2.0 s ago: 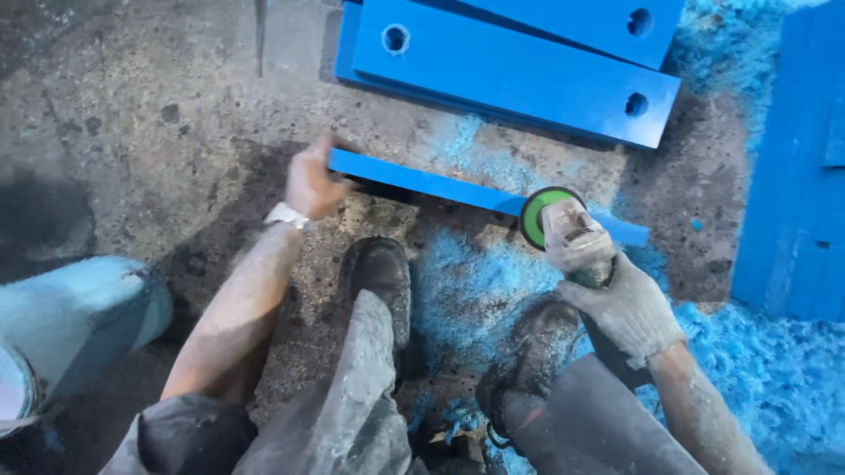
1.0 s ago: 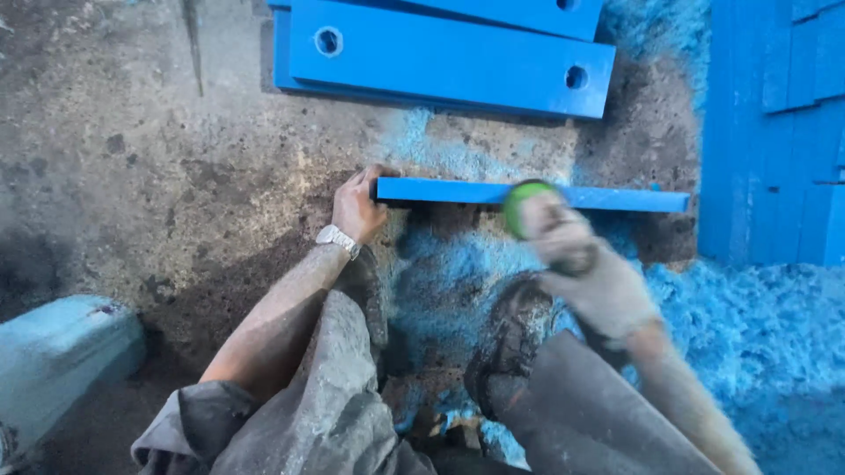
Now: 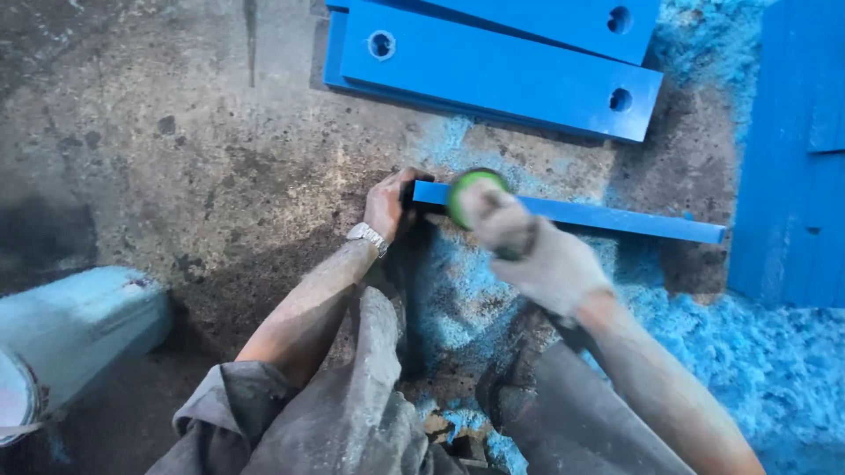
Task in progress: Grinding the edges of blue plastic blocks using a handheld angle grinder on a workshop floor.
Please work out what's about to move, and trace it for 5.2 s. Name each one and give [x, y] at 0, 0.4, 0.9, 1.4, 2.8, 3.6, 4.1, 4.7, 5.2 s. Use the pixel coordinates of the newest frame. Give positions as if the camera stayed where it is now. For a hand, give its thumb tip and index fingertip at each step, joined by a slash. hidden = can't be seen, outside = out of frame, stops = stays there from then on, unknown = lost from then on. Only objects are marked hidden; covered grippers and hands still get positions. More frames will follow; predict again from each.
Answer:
angle grinder with green disc: [502, 224] [532, 230] [534, 236] [769, 303] outside outside [748, 350] [686, 300] [671, 301]
blue plastic block with two holes: [568, 214] [565, 213] [567, 211] [577, 201] outside outside [683, 18] outside outside
left hand: [413, 210]/[428, 176] [409, 202]/[425, 175] [406, 204]/[422, 175] [426, 180]/[431, 163] [765, 389]/outside [739, 289]/[828, 245] [532, 128]/[532, 75] outside [553, 27]/[564, 7]
right hand: [482, 270]/[523, 247] [501, 268]/[552, 252] [508, 278]/[543, 261] [738, 316]/[743, 311] outside outside [720, 376]/[708, 369] [661, 324]/[654, 319] [641, 319]/[642, 310]

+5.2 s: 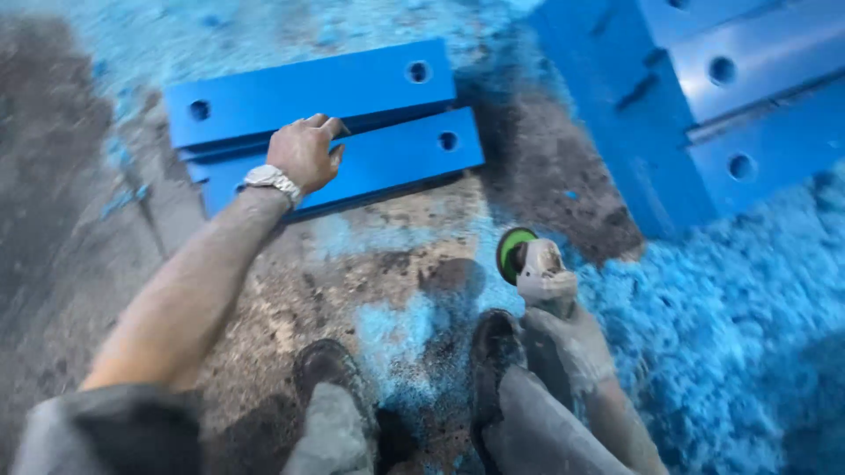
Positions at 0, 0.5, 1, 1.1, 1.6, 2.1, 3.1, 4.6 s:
angle grinder with green disc: [545, 288] [557, 298] [563, 305] [564, 304] [564, 309] [562, 305] [606, 274] [484, 271]
blue plastic block with two holes: [766, 55] [743, 65] [693, 93] [688, 87] [566, 154] [404, 223] [442, 252] [430, 261]
left hand: [337, 149]/[337, 134] [665, 153]/[716, 93] [585, 180]/[634, 84] [603, 174]/[638, 60] [450, 233]/[450, 158] [337, 306]/[351, 253] [353, 281]/[355, 268] [317, 309]/[310, 287]
right hand: [522, 316]/[535, 306] [541, 322]/[539, 323] [547, 329]/[548, 329] [548, 328]/[546, 333] [549, 335]/[546, 338] [549, 334]/[552, 327] [578, 296]/[594, 292] [469, 314]/[506, 296]

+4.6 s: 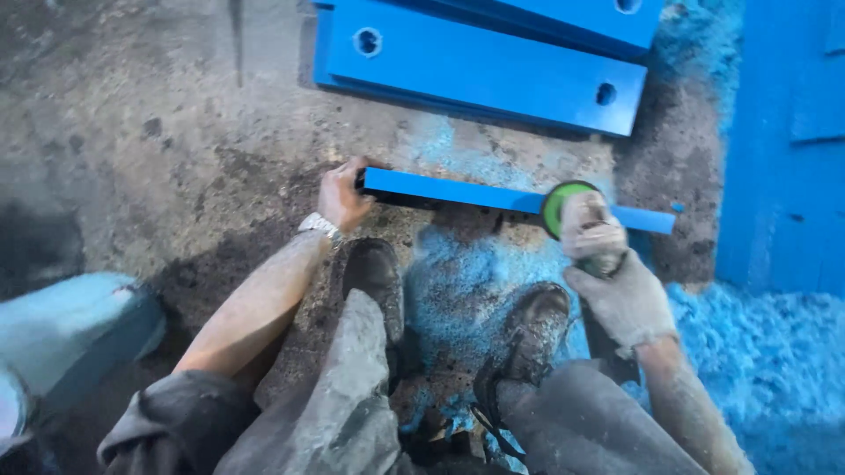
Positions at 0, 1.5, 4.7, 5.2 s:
angle grinder with green disc: [591, 240] [826, 345] hidden hidden
blue plastic block with two holes: [518, 201] [588, 249] [802, 391] [756, 218]
left hand: [373, 196]/[376, 170] [565, 257]/[590, 190] [748, 413]/[835, 368] [652, 222]/[675, 172]
right hand: [558, 276]/[596, 274] [769, 380]/[789, 347] unknown

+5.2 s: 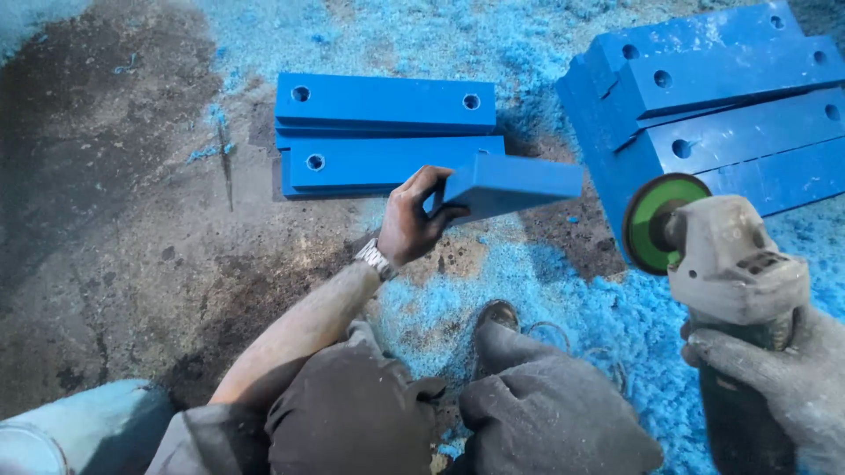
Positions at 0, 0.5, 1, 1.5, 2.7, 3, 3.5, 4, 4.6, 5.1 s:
angle grinder with green disc: hidden [651, 302] [551, 286] [456, 273] [466, 272] [547, 276] [561, 287] [530, 278] [581, 295] [554, 280]
blue plastic block with two holes: [502, 189] [436, 234] [423, 264] [408, 266] [404, 268] [404, 269] [405, 270] [402, 270] [394, 273] [468, 265]
left hand: [464, 209]/[453, 178] [435, 240]/[436, 216] [408, 277]/[411, 247] [390, 271]/[393, 248] [390, 281]/[390, 250] [394, 278]/[392, 252] [393, 284]/[392, 255] [391, 284]/[391, 255] [359, 280]/[348, 260] [384, 290]/[384, 265]

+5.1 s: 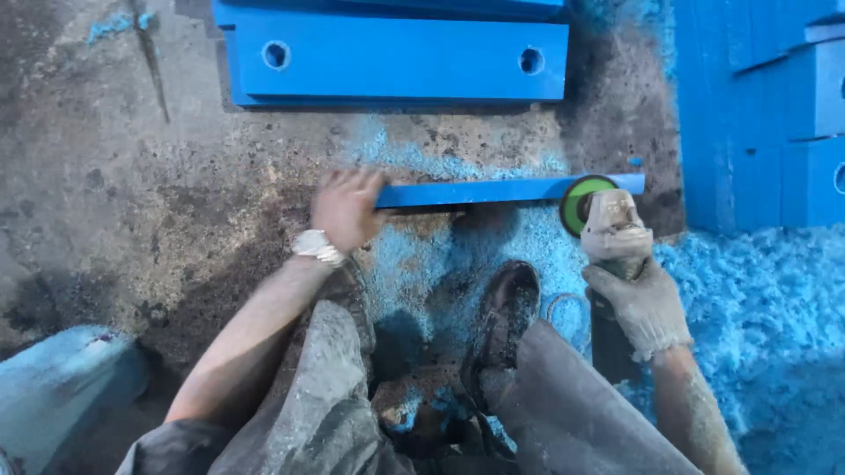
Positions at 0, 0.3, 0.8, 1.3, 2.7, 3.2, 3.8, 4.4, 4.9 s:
angle grinder with green disc: [614, 241] [567, 223] [552, 222] [521, 236] [415, 228] [456, 233] [487, 225] [724, 255] outside
blue plastic block with two holes: [495, 191] [483, 192] [486, 187] [482, 185] [500, 193] [493, 195] [497, 199] [453, 183] [577, 342]
left hand: [381, 211]/[382, 179] [344, 211]/[341, 191] [350, 211]/[344, 195] [345, 208]/[345, 194] [359, 217]/[351, 192] [352, 215]/[345, 195] [351, 221]/[344, 195] [337, 206]/[313, 165] [528, 348]/[548, 326]
right hand: [580, 275]/[608, 270] [540, 257]/[572, 249] [515, 264]/[555, 251] [499, 273]/[538, 257] [409, 274]/[446, 252] [436, 280]/[483, 251] [469, 265]/[508, 246] [691, 286]/[698, 271] [804, 444]/[830, 390]

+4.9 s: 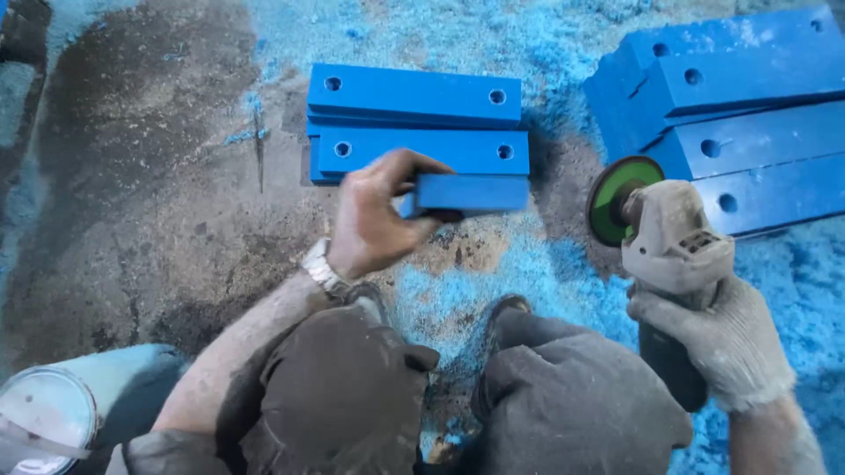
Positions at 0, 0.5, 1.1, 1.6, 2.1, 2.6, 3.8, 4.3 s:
angle grinder with green disc: [673, 257] [642, 268] [657, 271] [577, 276] [553, 267] [546, 258] [564, 288] [567, 286]
blue plastic block with two holes: [465, 194] [511, 226] [367, 132] [369, 173] [381, 191] [388, 181] [435, 134] [451, 130]
left hand: [453, 212]/[445, 173] [509, 238]/[513, 195] [393, 187]/[375, 167] [350, 169]/[346, 181] [345, 181]/[341, 199] [344, 185]/[351, 190] [412, 161]/[425, 136] [438, 173]/[447, 159]
right hand: [640, 308]/[655, 284] [615, 335]/[648, 302] [637, 307]/[641, 298] [565, 307]/[570, 308] [527, 298]/[552, 292] [529, 290]/[541, 279] [551, 309]/[554, 308] [554, 308]/[553, 310]

